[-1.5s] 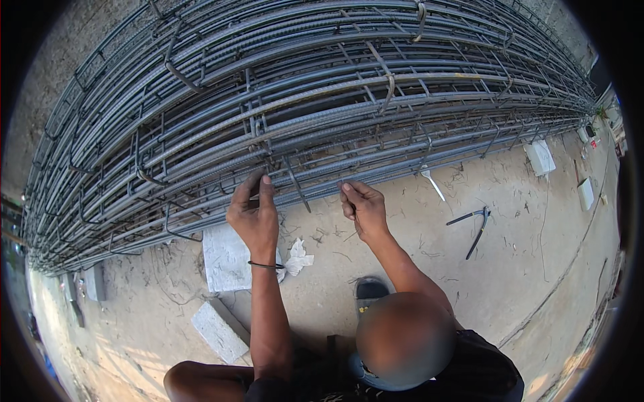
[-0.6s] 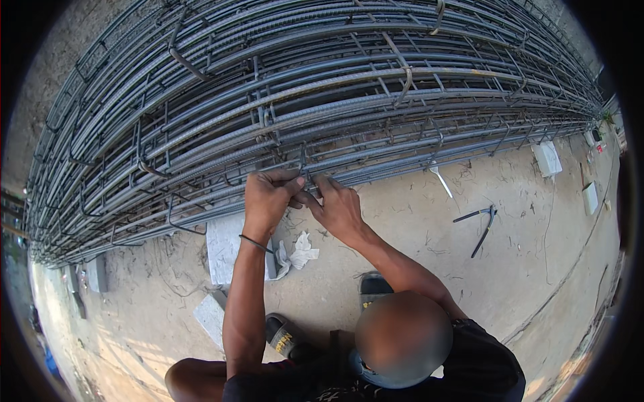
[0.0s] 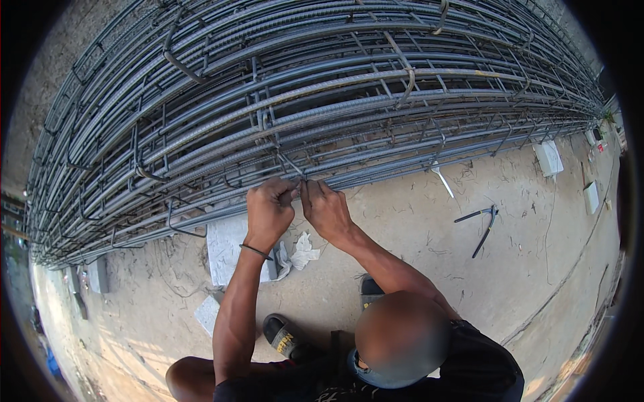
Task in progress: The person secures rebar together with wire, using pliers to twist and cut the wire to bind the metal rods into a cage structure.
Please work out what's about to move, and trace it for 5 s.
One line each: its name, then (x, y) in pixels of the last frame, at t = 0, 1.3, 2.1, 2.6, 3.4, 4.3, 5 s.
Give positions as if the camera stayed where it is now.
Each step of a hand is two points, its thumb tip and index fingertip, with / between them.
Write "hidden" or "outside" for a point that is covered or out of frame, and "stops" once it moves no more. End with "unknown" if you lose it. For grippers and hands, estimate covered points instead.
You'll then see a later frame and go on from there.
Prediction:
thin tie wire: (301, 181) (298, 171) (304, 187) (307, 169) (304, 199) (312, 186) (303, 185)
left hand: (292, 188)/(295, 180) (293, 162)/(277, 150) (300, 190)/(291, 181) (297, 172)/(292, 175) (301, 192)/(307, 195) (302, 174)/(303, 179) (299, 184)/(300, 179)
right hand: (303, 189)/(310, 192) (315, 196)/(309, 185) (314, 178)/(316, 187) (316, 163)/(315, 183) (305, 185)/(309, 195) (322, 181)/(327, 186) (313, 224)/(306, 200)

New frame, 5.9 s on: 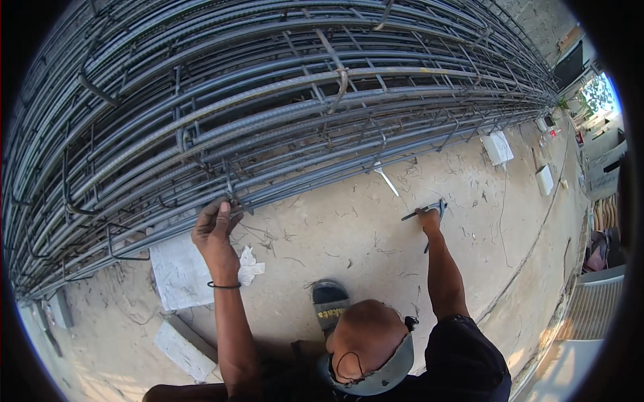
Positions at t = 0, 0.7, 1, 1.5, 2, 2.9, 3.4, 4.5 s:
pliers with dark, yellow-banded handles: (430, 214) (339, 218) (318, 210) (279, 223) (286, 212) (296, 180) (301, 206) (304, 216)
thin tie wire: (238, 208) (191, 234) (191, 234) (211, 222) (204, 227) stops
left hand: (219, 205)/(221, 200) (343, 224)/(341, 209) (255, 209)/(247, 204) (238, 209)/(236, 201) (256, 201)/(267, 199) (283, 165)/(286, 170) (281, 186)/(289, 205) (263, 185)/(276, 210)
right hand: (411, 208)/(421, 213) (353, 269)/(358, 260) (323, 252)/(313, 241) (296, 253)/(288, 243) (314, 243)/(319, 232) (340, 186)/(333, 164) (320, 245)/(324, 237) (309, 258)/(326, 224)

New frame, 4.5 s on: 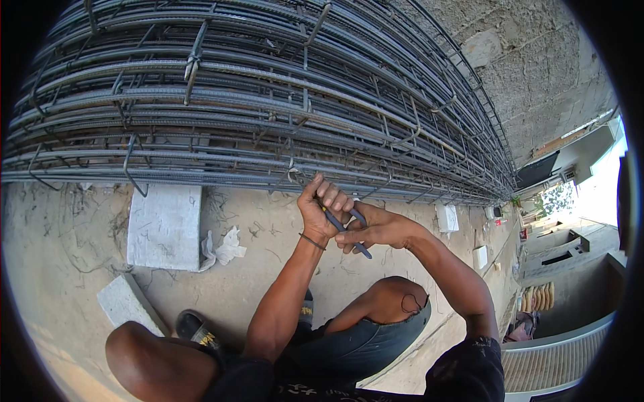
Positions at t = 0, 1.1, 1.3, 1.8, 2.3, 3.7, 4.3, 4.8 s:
pliers with dark, yellow-banded handles: (332, 210) (335, 207) (330, 206) (330, 199) (329, 193) (330, 190) (329, 205) (341, 249)
left hand: (316, 173)/(318, 196) (326, 174)/(324, 194) (322, 176)/(330, 185) (321, 171)/(323, 183) (316, 174)/(326, 171) (313, 176)/(320, 177) (299, 180)/(293, 180) (294, 160)/(310, 167)
right hand: (340, 238)/(347, 221) (343, 238)/(351, 218) (336, 228)/(342, 232) (345, 230)/(357, 209) (358, 217)/(360, 200) (363, 215)/(361, 202) (353, 225)/(329, 226) (357, 264)/(345, 270)

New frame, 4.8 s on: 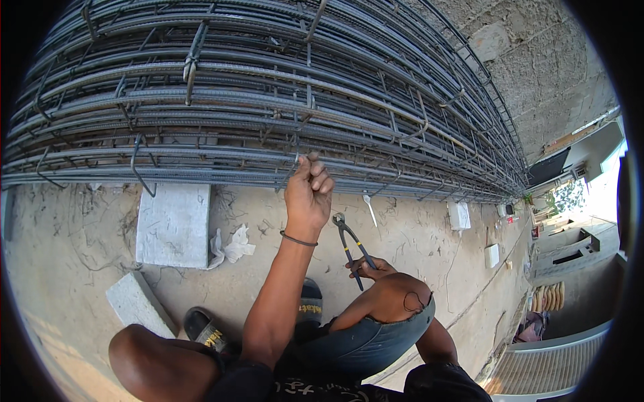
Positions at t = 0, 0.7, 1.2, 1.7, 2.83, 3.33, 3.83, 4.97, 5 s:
pliers with dark, yellow-banded handles: (352, 247) (348, 253) (344, 247) (345, 206) (334, 198) (338, 194) (338, 188) (346, 267) (346, 267)
thin tie wire: (299, 164) (301, 174) (303, 167) (298, 177) (297, 175) (298, 174) (296, 186) (316, 212) (320, 220)
left hand: (303, 158)/(319, 164) (310, 168)/(325, 179) (309, 161)/(322, 173) (303, 179)/(305, 179) (302, 182)/(306, 174) (309, 178)/(314, 179) (312, 180)/(321, 180) (310, 210)/(317, 212) (310, 208)/(317, 209)
right hand: (368, 263)/(356, 269) (356, 273)/(350, 274) (354, 264)/(344, 263) (358, 228)/(348, 221) (340, 222)/(346, 234) (352, 213)/(362, 206) (365, 196)/(371, 176) (326, 246)/(329, 246) (329, 243)/(331, 247)

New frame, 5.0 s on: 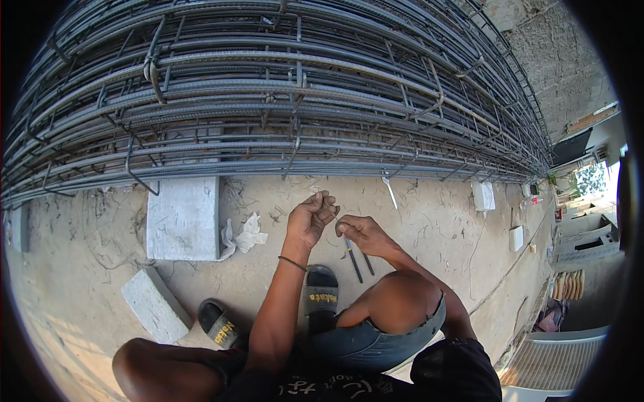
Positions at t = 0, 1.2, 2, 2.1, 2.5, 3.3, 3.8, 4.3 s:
thin tie wire: (330, 207) (303, 204) (290, 184) (289, 184) (286, 187) (282, 193) (282, 192) (281, 188)
left hand: (321, 194)/(329, 195) (253, 169)/(256, 168) (259, 182)/(265, 184) (259, 182)/(266, 183) (259, 181)/(268, 186) (278, 189)/(280, 192) (277, 191)/(276, 191) (279, 189)/(277, 188)
right hand: (341, 231)/(344, 235) (320, 215)/(317, 211) (313, 192)/(301, 179) (314, 192)/(302, 181) (304, 193)/(295, 180) (291, 196)/(289, 190) stops

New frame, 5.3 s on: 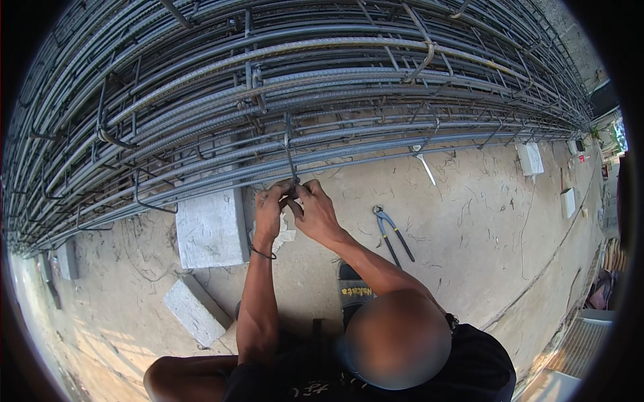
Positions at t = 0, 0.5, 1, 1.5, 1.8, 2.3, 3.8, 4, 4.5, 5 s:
pliers with dark, yellow-banded handles: (389, 231) (389, 231) (389, 231) (389, 231) (389, 231) (389, 231) (326, 208) (324, 211) (327, 208) (329, 201)
left hand: (281, 186)/(294, 183) (292, 189)/(298, 184) (288, 184)/(290, 181) (303, 185)/(303, 188) (296, 183)/(290, 181) (300, 178)/(297, 185) (298, 189)/(294, 179) (297, 192)/(293, 181) stops
right hand: (294, 198)/(297, 192) (296, 185)/(300, 194) (309, 188)/(306, 180) (296, 186)/(291, 184) (320, 186)/(309, 187) (314, 196)/(312, 185) (339, 233)/(336, 208) (333, 236)/(332, 209) (332, 231)/(332, 205) (333, 229)/(327, 200)

